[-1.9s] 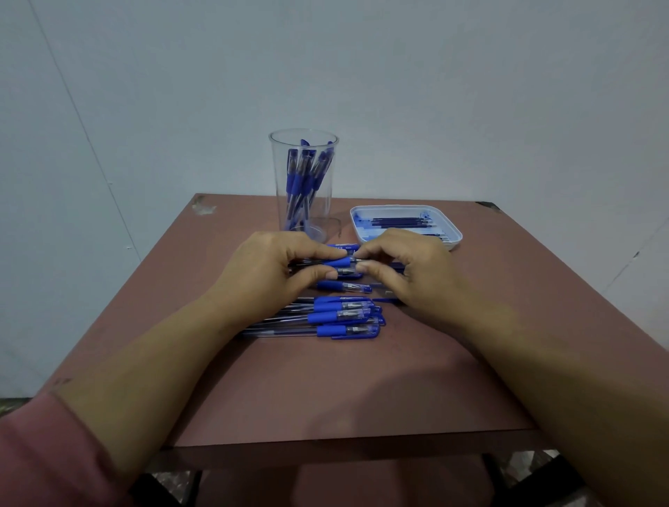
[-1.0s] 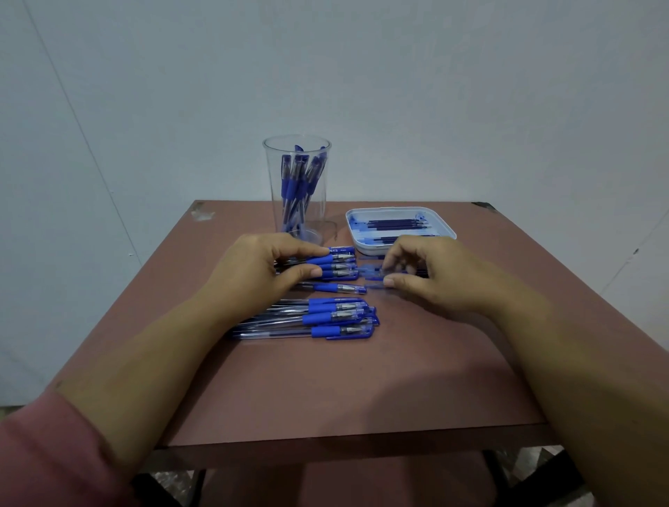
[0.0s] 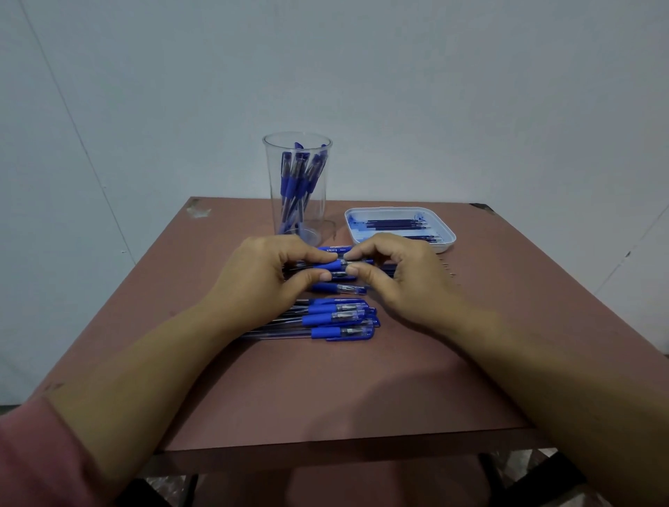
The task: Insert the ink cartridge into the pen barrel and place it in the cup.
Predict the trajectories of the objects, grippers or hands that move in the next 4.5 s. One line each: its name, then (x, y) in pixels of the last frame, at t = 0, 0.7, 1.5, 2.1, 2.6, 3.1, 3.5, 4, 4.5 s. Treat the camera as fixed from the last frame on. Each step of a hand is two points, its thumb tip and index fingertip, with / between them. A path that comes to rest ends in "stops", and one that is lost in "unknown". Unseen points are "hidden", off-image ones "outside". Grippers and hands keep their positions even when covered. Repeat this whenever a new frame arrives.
blue grip pen: (308, 267) (367, 235) (334, 121) (303, 186) hidden hidden hidden hidden hidden
blue grip pen: (324, 287) (324, 287) (324, 287) (324, 287) (324, 287) (320, 247) (314, 257) (302, 260) (296, 262)
clear pen cap with blue clip: (350, 264) (407, 226) (363, 107) (310, 146) hidden hidden hidden hidden hidden
clear pen cap with blue clip: (351, 290) (351, 290) (351, 290) (351, 290) (351, 290) (361, 246) (354, 254) (369, 257) (348, 286)
left hand: (325, 273)/(336, 252) (338, 299)/(309, 233) (333, 328)/(308, 266) (332, 329)/(306, 266) (333, 327)/(308, 265) (336, 262)/(349, 239) (326, 263)/(347, 245) (315, 263)/(341, 236) (314, 273)/(323, 249)
right hand: (349, 264)/(344, 254) (398, 229)/(394, 225) (354, 112)/(372, 96) (350, 214)/(338, 199) (343, 284)/(341, 276) (362, 242)/(361, 239) (354, 251)/(352, 248) (377, 254)/(376, 253) (349, 287)/(348, 276)

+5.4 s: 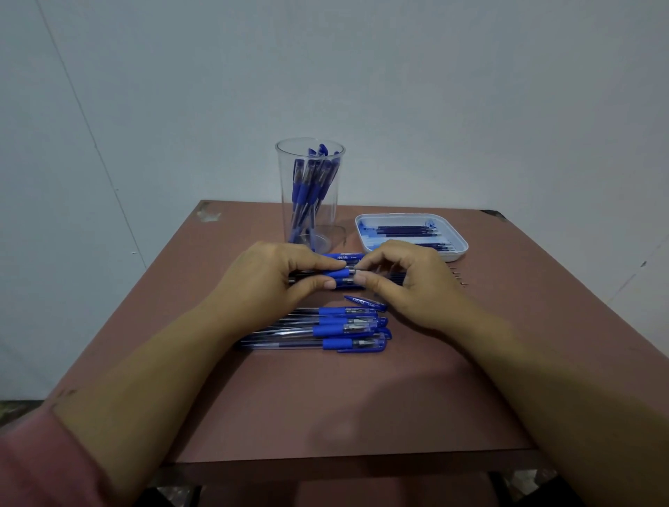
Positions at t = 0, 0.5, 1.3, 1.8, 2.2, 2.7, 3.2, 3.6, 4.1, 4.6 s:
blue grip pen: (311, 274) (309, 273) (313, 277) (303, 269) (305, 271) (308, 273) (310, 275) (310, 275) (296, 263) (296, 261)
silver pen tip cone: (354, 272) (354, 270) (359, 274) (382, 297) stops
blue ink cartridge: hidden hidden hidden hidden hidden (352, 271) (355, 272) (360, 271) (410, 274) (416, 277)
left hand: (334, 280)/(344, 257) (333, 281)/(342, 256) (336, 282)/(345, 260) (324, 275)/(336, 252) (326, 278)/(338, 256) (330, 282)/(342, 258) (331, 284)/(343, 262) (331, 282)/(345, 259) (315, 268)/(326, 245) (316, 268)/(327, 246)
right hand: (353, 275)/(354, 271) (354, 276)/(357, 264) (358, 275)/(357, 276) (387, 292)/(374, 295) (381, 271)/(368, 263) (379, 273)/(373, 257) (369, 276)/(361, 264) (373, 275)/(362, 261) (414, 275)/(407, 273) (415, 233)/(406, 228)

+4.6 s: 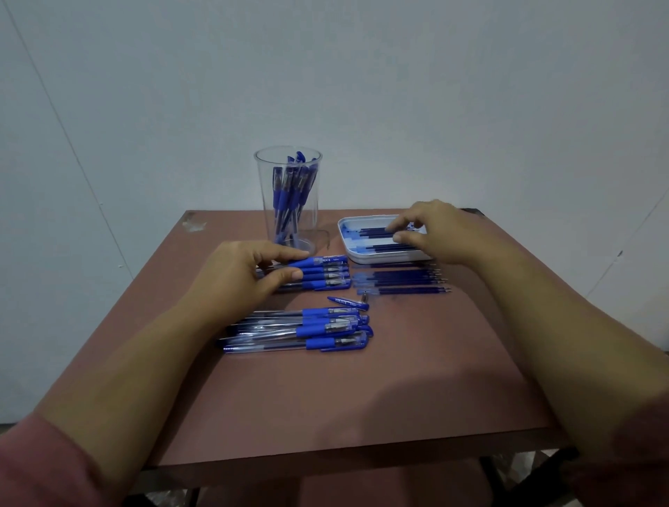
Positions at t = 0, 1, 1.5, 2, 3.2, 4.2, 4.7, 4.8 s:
silver pen tip cone: (365, 298) (365, 298) (365, 298) (365, 298) (365, 298) (364, 296) (350, 266) (346, 267)
blue ink cartridge: (378, 234) (375, 231) (366, 258) (360, 260) (327, 271) hidden hidden hidden
left hand: (298, 271)/(308, 249) (299, 269)/(309, 246) (300, 267)/(308, 246) (300, 267)/(309, 245) (308, 281)/(319, 256) (307, 279)/(318, 256) (308, 279)/(322, 256) (311, 280)/(323, 258)
right hand: (394, 233)/(385, 228) (373, 231)/(365, 224) (365, 265)/(368, 256) (360, 267)/(362, 260) (349, 275)/(332, 258) (365, 297)/(351, 289) (355, 268)/(352, 262) (351, 270)/(347, 263)

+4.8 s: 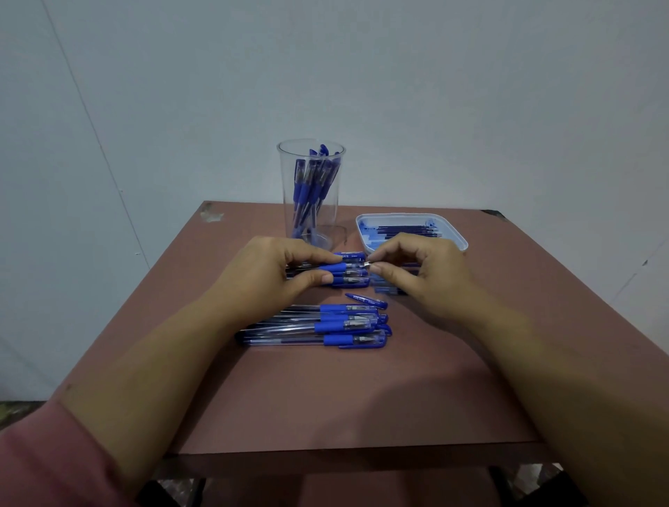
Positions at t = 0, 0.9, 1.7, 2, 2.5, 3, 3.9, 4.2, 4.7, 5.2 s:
clear pen cap with blue clip: (367, 301) (367, 301) (367, 301) (367, 301) (367, 301) (380, 286) (378, 295) (380, 290) (392, 289) (376, 268)
silver pen tip cone: (367, 264) (357, 267) (357, 268) (356, 266) (348, 257) (350, 260) (349, 258) (349, 257) (349, 258) (353, 264)
right hand: (372, 268)/(369, 261) (361, 272)/(356, 256) (358, 264)/(356, 266) (358, 265)/(357, 263) (376, 303)/(366, 288) (383, 278)/(377, 275) (372, 292)/(381, 296) (381, 296)/(380, 294) (388, 295)/(393, 288) (376, 274)/(373, 264)

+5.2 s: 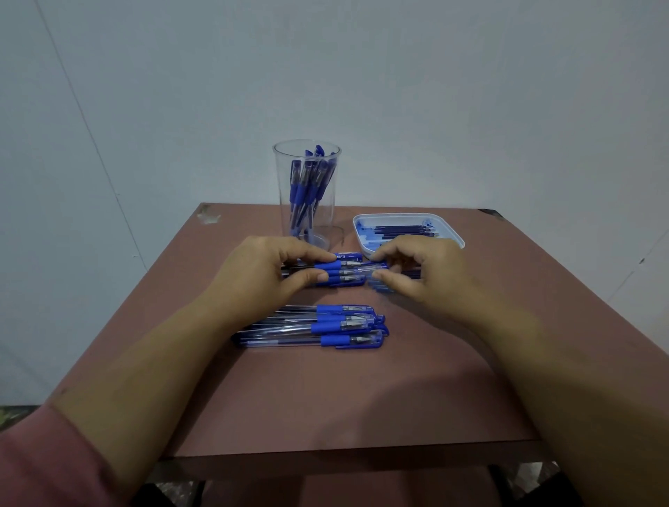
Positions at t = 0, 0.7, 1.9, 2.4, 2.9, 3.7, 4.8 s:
blue grip pen: (303, 266) (309, 268) (335, 124) (308, 201) hidden hidden hidden
blue grip pen: (317, 282) (317, 282) (317, 282) (317, 282) (317, 282) (334, 249) (310, 269)
clear pen cap with blue clip: (372, 268) (353, 267) (358, 104) (314, 160) hidden hidden hidden
clear pen cap with blue clip: hidden hidden (353, 280) (353, 280) (353, 280) (373, 245) (376, 252)
left hand: (325, 274)/(336, 253) (326, 275)/(334, 253) (325, 316)/(321, 284) (321, 317)/(319, 284) (322, 316)/(319, 284) (338, 278)/(343, 234) (320, 271)/(353, 254)
right hand: (373, 273)/(370, 264) (360, 267)/(353, 256) (353, 110)/(365, 91) (318, 168)/(315, 140) (355, 284)/(349, 270) (371, 233)/(371, 248) (387, 245)/(382, 246)

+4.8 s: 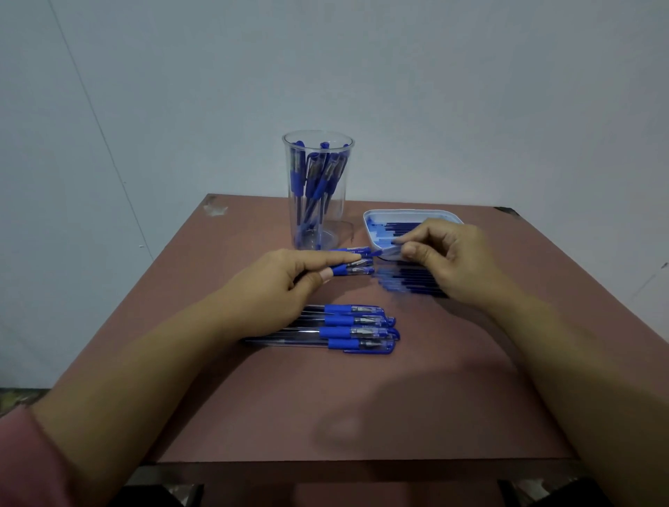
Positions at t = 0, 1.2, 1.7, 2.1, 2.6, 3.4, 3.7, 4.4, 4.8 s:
blue grip pen: (319, 268) (313, 267) (312, 261) (310, 262) (310, 263) (303, 259) (302, 261) (309, 265) (310, 266)
clear pen cap with blue clip: (388, 251) (368, 302) stops
silver pen tip cone: hidden (355, 266) (357, 260) (360, 259) (359, 259) (372, 263) (363, 290) stops
left hand: (329, 269)/(364, 252) (336, 276)/(349, 251) (336, 267)/(345, 242) (330, 267)/(343, 244) (334, 269)/(349, 242) (324, 262)/(336, 242) (324, 266)/(336, 245) (329, 270)/(343, 249) (332, 272)/(346, 251)
right hand: (400, 244)/(395, 245) (353, 265)/(350, 264) (356, 266)/(349, 252) (357, 268)/(355, 252) (363, 258)/(358, 253) (375, 265)/(366, 260) (363, 281)/(347, 280) (379, 267)/(371, 263) (386, 267)/(377, 262)

